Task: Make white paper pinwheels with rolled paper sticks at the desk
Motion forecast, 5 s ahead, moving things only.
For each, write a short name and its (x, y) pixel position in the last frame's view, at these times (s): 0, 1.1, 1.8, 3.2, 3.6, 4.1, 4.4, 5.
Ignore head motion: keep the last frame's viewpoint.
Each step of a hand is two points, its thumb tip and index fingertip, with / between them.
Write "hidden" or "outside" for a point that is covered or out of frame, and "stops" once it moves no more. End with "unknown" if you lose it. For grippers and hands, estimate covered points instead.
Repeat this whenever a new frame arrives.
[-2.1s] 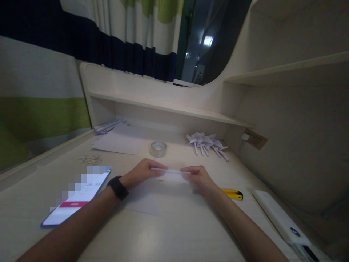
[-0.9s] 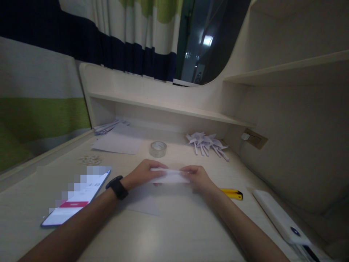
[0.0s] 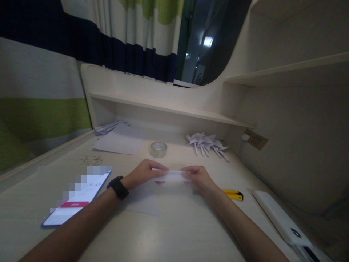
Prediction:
white paper strip: (172, 176) (172, 178) (172, 177) (172, 175) (171, 175) (170, 186) (171, 184) (172, 178)
left hand: (167, 174)/(169, 172) (167, 176)/(168, 176) (168, 177)/(169, 173) (167, 169)/(168, 171) (166, 168)/(167, 170) (168, 180)/(170, 180) (168, 180)/(172, 181) (167, 177)/(171, 174)

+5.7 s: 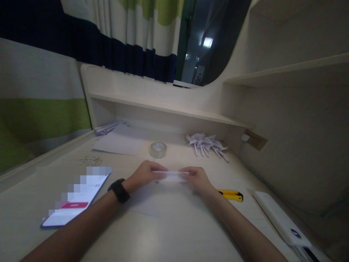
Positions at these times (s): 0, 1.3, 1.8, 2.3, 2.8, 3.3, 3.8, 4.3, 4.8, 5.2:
white paper strip: (171, 177) (171, 184) (168, 185) (169, 185) (168, 186) (168, 185) (168, 183) (168, 183) (169, 180) (169, 179)
left hand: (167, 176)/(168, 173) (164, 184)/(165, 184) (164, 185)/(162, 189) (165, 184)/(162, 187) (162, 184)/(160, 188) (158, 182)/(156, 188) (159, 181)/(157, 186) (158, 182)/(157, 185) (157, 180)/(160, 182) (158, 175)/(162, 176)
right hand: (179, 174)/(179, 172) (175, 188)/(172, 186) (177, 187)/(173, 189) (175, 188)/(175, 189) (176, 188)/(176, 189) (178, 187)/(177, 189) (179, 185)/(178, 187) (179, 185)/(179, 187) (181, 183)/(177, 183) (181, 179)/(178, 178)

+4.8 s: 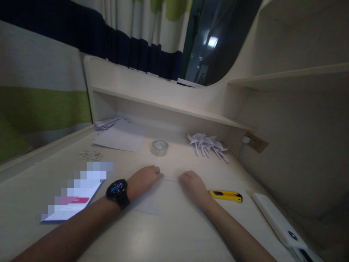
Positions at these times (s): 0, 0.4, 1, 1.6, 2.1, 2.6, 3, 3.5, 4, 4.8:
white paper strip: (171, 179) (171, 178) (173, 172) (171, 172) (175, 169) (182, 172) (177, 177) (176, 179) (176, 183) (176, 177)
left hand: (158, 178)/(161, 180) (160, 173)/(164, 175) (167, 168)/(166, 166) (167, 161)/(166, 165) (178, 163)/(177, 166) (185, 174)/(183, 177) (173, 179)/(173, 178) (171, 180)/(173, 178) (173, 180)/(176, 181) (173, 172)/(171, 179)
right hand: (182, 182)/(178, 181) (183, 179)/(180, 177) (184, 179)/(178, 169) (177, 183)/(170, 180) (176, 183)/(170, 184) (186, 171)/(183, 165) (183, 178)/(180, 176) (183, 179)/(180, 179) (181, 180)/(178, 180) (187, 174)/(182, 174)

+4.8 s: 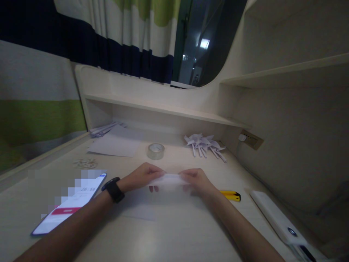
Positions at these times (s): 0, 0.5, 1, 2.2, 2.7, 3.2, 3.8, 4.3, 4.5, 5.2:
left hand: (167, 175)/(167, 182) (166, 174)/(167, 178) (166, 179)/(166, 182) (164, 179)/(165, 176) (163, 179)/(165, 180) (166, 182)/(168, 180) (166, 179)/(169, 178) (168, 178)/(169, 178) (166, 182)/(168, 178) (167, 176)/(168, 180)

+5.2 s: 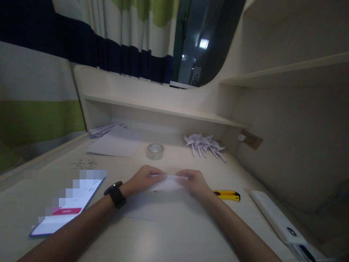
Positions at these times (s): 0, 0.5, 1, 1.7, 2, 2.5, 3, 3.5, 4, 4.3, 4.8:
left hand: (166, 176)/(168, 179) (166, 178)/(169, 178) (166, 176)/(170, 176) (164, 174)/(168, 175) (163, 175)/(167, 173) (164, 176)/(164, 175) (163, 174)/(164, 176) (165, 179)/(168, 181) (168, 182)/(167, 185) (168, 183)/(169, 186) (168, 183)/(167, 187)
right hand: (177, 179)/(176, 178) (178, 179)/(176, 179) (182, 174)/(180, 175) (184, 176)/(179, 176) (185, 177)/(181, 175) (183, 177)/(182, 176) (182, 174)/(180, 175) (180, 177)/(178, 178) (176, 183)/(175, 182) (175, 184)/(173, 182) (175, 184)/(170, 182)

